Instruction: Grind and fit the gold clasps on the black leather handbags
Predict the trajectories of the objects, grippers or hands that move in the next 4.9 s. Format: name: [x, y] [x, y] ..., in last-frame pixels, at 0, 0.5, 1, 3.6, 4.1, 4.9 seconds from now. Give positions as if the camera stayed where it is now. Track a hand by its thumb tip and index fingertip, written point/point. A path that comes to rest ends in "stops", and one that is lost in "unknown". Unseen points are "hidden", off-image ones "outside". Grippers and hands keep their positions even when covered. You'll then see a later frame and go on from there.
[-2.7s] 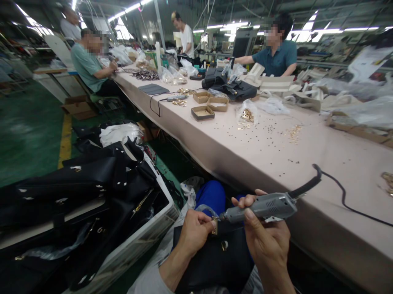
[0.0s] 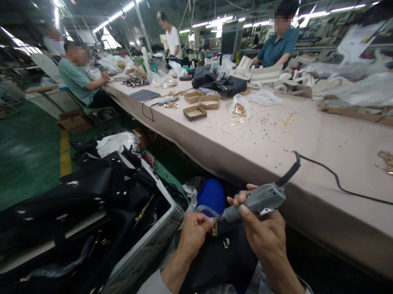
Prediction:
right hand: [245, 206]/[253, 190] [245, 206]/[253, 189] [246, 205]/[253, 189] [248, 200]/[256, 187] stops

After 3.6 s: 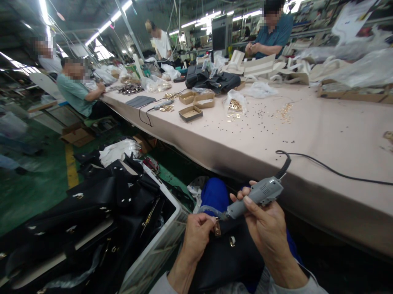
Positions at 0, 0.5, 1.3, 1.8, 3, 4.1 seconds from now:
grey corded rotary tool: [255, 197] [255, 197] [254, 199] [253, 199] [256, 197] [240, 208]
left hand: [215, 217]/[218, 228] [215, 218]/[216, 228] [216, 219]/[217, 228] [216, 221]/[216, 229] [216, 220]/[218, 230] [222, 229]/[220, 230]
right hand: [248, 198]/[256, 183] [247, 196]/[254, 185] [247, 194]/[254, 186] [247, 194]/[253, 187] [250, 194]/[257, 184] [238, 220]/[236, 189]

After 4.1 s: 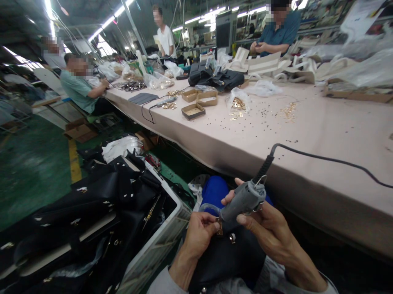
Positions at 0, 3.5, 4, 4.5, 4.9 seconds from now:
grey corded rotary tool: [243, 204] [322, 118] [324, 117] [326, 142] [266, 189]
black leather handbag: [228, 257] hidden hidden hidden [223, 245]
gold rectangular clasp: [219, 227] hidden hidden hidden [215, 209]
right hand: [240, 216]/[238, 186] [323, 111]/[331, 114] [328, 110]/[333, 114] [324, 140]/[329, 136] [264, 188]/[270, 176]

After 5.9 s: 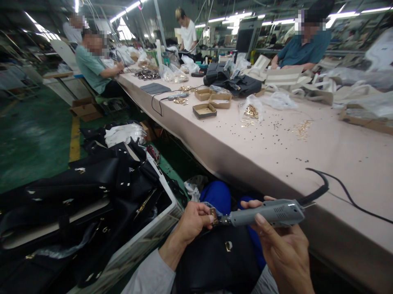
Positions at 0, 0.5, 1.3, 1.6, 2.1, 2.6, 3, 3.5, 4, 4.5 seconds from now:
grey corded rotary tool: [267, 215] [265, 216] [266, 219] [266, 218] [265, 219] [264, 220] [264, 221] [261, 224] [260, 229] [260, 231]
right hand: [262, 214]/[269, 200] [259, 216]/[268, 201] [259, 219]/[270, 204] [257, 219]/[267, 204] [257, 221]/[268, 205] [254, 223]/[265, 206] [256, 225]/[266, 208] [252, 228]/[264, 210] [251, 233]/[261, 214] [250, 234]/[260, 215]

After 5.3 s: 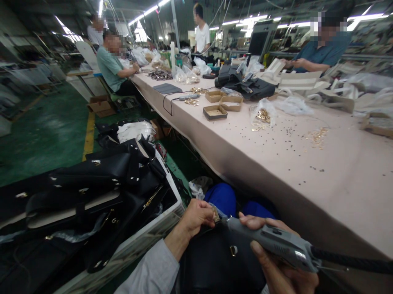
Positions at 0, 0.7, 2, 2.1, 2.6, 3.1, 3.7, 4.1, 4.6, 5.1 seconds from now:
grey corded rotary tool: [270, 239] [273, 240] [321, 237] [320, 236] [302, 226] [290, 220] [274, 216] [273, 218] [270, 221] [271, 221]
black leather handbag: [222, 261] [222, 262] [226, 249] [227, 247] [228, 243] [228, 243] [224, 243] stops
gold rectangular clasp: [216, 216] [216, 213] [224, 211] [224, 209] [222, 204] [220, 201] stops
left hand: [214, 217]/[215, 215] [221, 221]/[217, 215] [223, 223]/[228, 216] [224, 221]/[228, 216] [223, 214]/[226, 212] [222, 207]/[224, 207] [221, 206]/[219, 204] stops
right hand: [258, 242]/[268, 224] [261, 244]/[272, 225] [313, 236]/[326, 224] [313, 235]/[325, 223] [297, 227]/[309, 214] [285, 220]/[296, 208] [265, 219]/[279, 206] [262, 221]/[275, 207] stops

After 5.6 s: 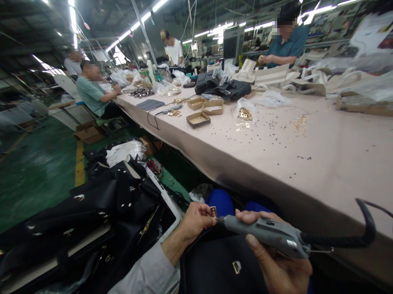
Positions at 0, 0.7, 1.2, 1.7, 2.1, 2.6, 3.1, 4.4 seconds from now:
grey corded rotary tool: [264, 232] [268, 230] [267, 231] [264, 233] [271, 220] [263, 217] [264, 219] [270, 228]
right hand: [255, 236]/[264, 218] [256, 233]/[268, 216] [255, 234]/[266, 216] [254, 238]/[265, 219] [265, 220]/[275, 208] [262, 214]/[266, 206] [264, 215]/[268, 208] [261, 230]/[272, 215]

